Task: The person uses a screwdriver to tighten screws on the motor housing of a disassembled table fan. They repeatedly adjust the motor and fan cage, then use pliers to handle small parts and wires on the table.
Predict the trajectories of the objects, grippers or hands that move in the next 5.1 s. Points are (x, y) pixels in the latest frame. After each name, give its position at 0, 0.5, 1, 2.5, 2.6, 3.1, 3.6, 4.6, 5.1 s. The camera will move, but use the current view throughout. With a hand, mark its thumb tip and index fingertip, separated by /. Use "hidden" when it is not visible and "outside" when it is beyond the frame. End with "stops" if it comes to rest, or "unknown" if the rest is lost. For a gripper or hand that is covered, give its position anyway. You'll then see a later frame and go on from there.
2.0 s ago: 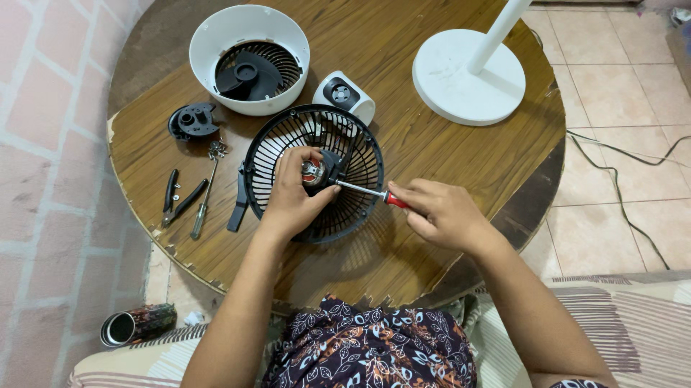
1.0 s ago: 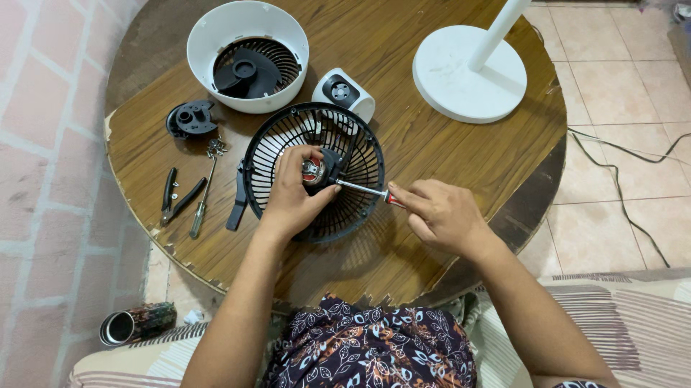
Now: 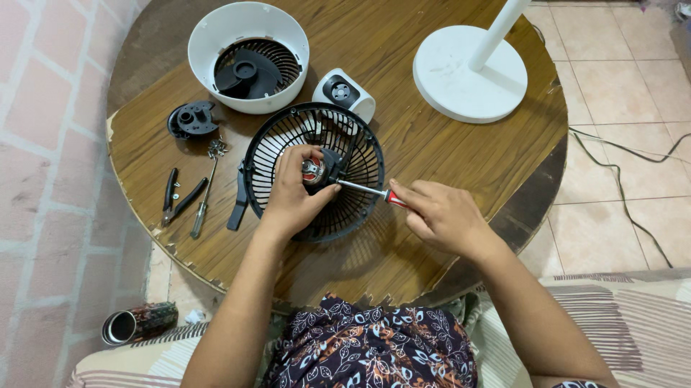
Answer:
right hand: (412, 214)/(394, 185) (407, 201)/(389, 198) (413, 216)/(394, 187) (407, 202)/(391, 187) (412, 204)/(393, 184) (414, 213)/(392, 186) (412, 208)/(395, 184) (411, 207)/(393, 184) (407, 209)/(392, 181)

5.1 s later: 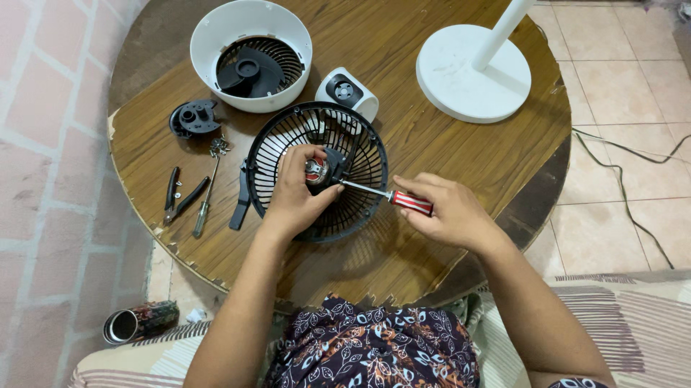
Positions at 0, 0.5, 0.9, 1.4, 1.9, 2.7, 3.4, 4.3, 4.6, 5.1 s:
right hand: (410, 210)/(396, 182) (415, 211)/(396, 182) (415, 212)/(395, 185) (416, 208)/(402, 186) (419, 217)/(395, 191) (413, 216)/(403, 192) (418, 216)/(395, 193) (420, 220)/(395, 190) (410, 211)/(404, 188) (415, 214)/(404, 193)

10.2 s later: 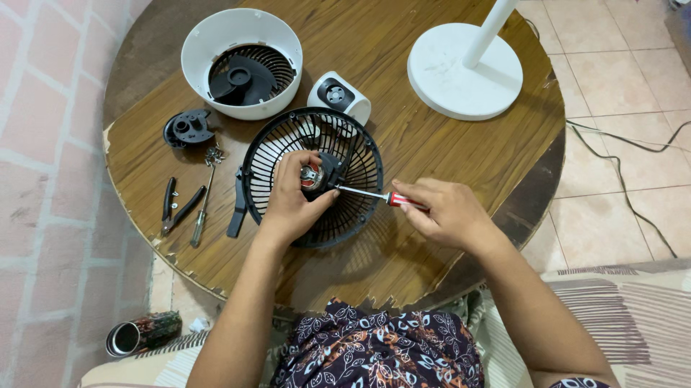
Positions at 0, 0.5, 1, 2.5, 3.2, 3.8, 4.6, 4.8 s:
right hand: (404, 210)/(394, 186) (409, 213)/(390, 190) (409, 208)/(397, 187) (405, 207)/(397, 188) (406, 207)/(401, 190) (403, 206)/(409, 194) (399, 202)/(401, 188) (391, 204)/(393, 188)

